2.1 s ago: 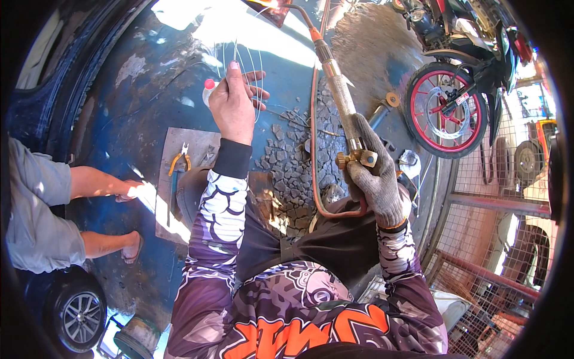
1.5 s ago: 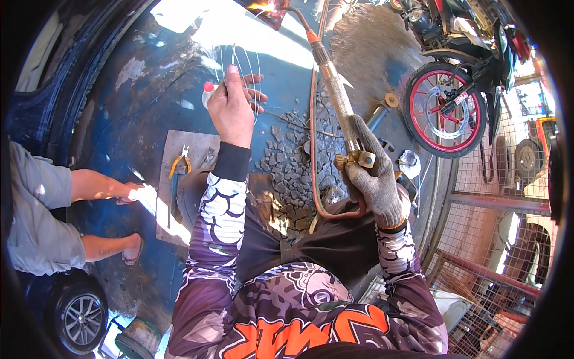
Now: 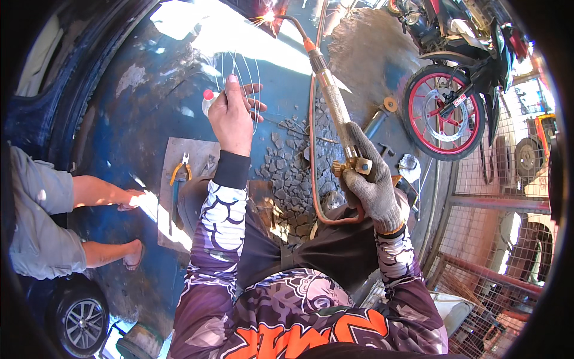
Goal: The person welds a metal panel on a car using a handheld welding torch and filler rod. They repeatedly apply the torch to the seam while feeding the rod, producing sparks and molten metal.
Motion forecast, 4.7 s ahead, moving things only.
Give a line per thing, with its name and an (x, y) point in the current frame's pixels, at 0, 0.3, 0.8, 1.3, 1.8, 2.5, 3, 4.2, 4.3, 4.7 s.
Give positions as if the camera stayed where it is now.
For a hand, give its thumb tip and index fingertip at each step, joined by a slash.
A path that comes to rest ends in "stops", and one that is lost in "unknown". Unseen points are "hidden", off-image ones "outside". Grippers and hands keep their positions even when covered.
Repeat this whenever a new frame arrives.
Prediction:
left hand: (228, 75)/(249, 103) (228, 72)/(250, 98) (230, 73)/(252, 84) (228, 74)/(246, 103) (228, 74)/(246, 103) (229, 74)/(251, 100) (229, 74)/(251, 95) (231, 73)/(250, 100) stops

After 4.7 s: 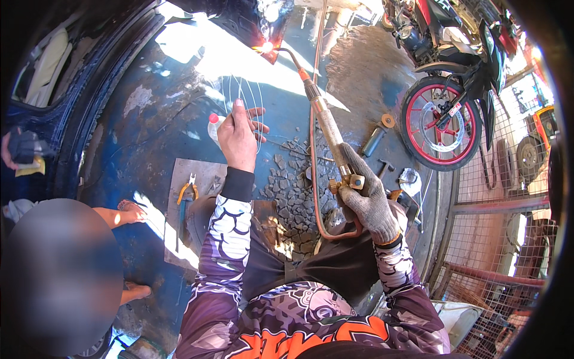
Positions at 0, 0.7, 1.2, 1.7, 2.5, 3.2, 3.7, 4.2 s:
left hand: (235, 101)/(254, 127) (236, 101)/(258, 112) (236, 101)/(252, 127) (237, 100)/(254, 125) (236, 100)/(251, 125) (236, 100)/(256, 121) (238, 101)/(251, 125) (237, 100)/(255, 123)

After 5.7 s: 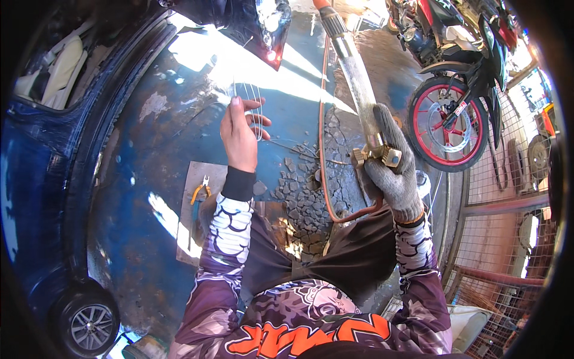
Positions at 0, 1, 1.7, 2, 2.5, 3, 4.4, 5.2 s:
gas welding torch: (359, 85) (347, 100) (336, 97) (336, 94) stops
coiled filler wire: (246, 97) (242, 76) (247, 73) stops
left hand: (233, 99)/(255, 109) (226, 86)/(248, 114) (233, 84)/(252, 112) stops
right hand: (369, 169)/(374, 117) (362, 176)/(363, 128) (351, 167)/(353, 121) stops

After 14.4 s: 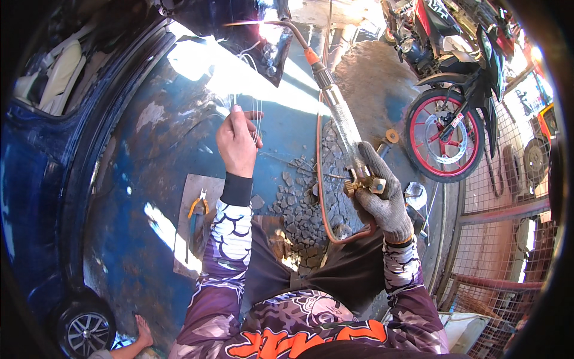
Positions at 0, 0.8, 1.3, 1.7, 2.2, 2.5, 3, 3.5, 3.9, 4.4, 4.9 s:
gas welding torch: (344, 117) (313, 186) (359, 167) (360, 151) (358, 116) (341, 130) (335, 127) stops
coiled filler wire: (245, 97) (215, 126) (296, 169) (253, 166) (254, 146) (269, 154) stops
left hand: (237, 107)/(252, 128) (189, 131)/(196, 122) (295, 160)/(295, 155) (246, 139)/(256, 132) (247, 119)/(253, 110) (240, 120)/(244, 112) (237, 116)/(237, 107) stops
right hand: (357, 192)/(359, 146) (334, 233)/(322, 197) (362, 216)/(361, 178) (369, 213)/(371, 172) (371, 195)/(375, 147) (361, 199)/(359, 154) (355, 196)/(352, 151) stops

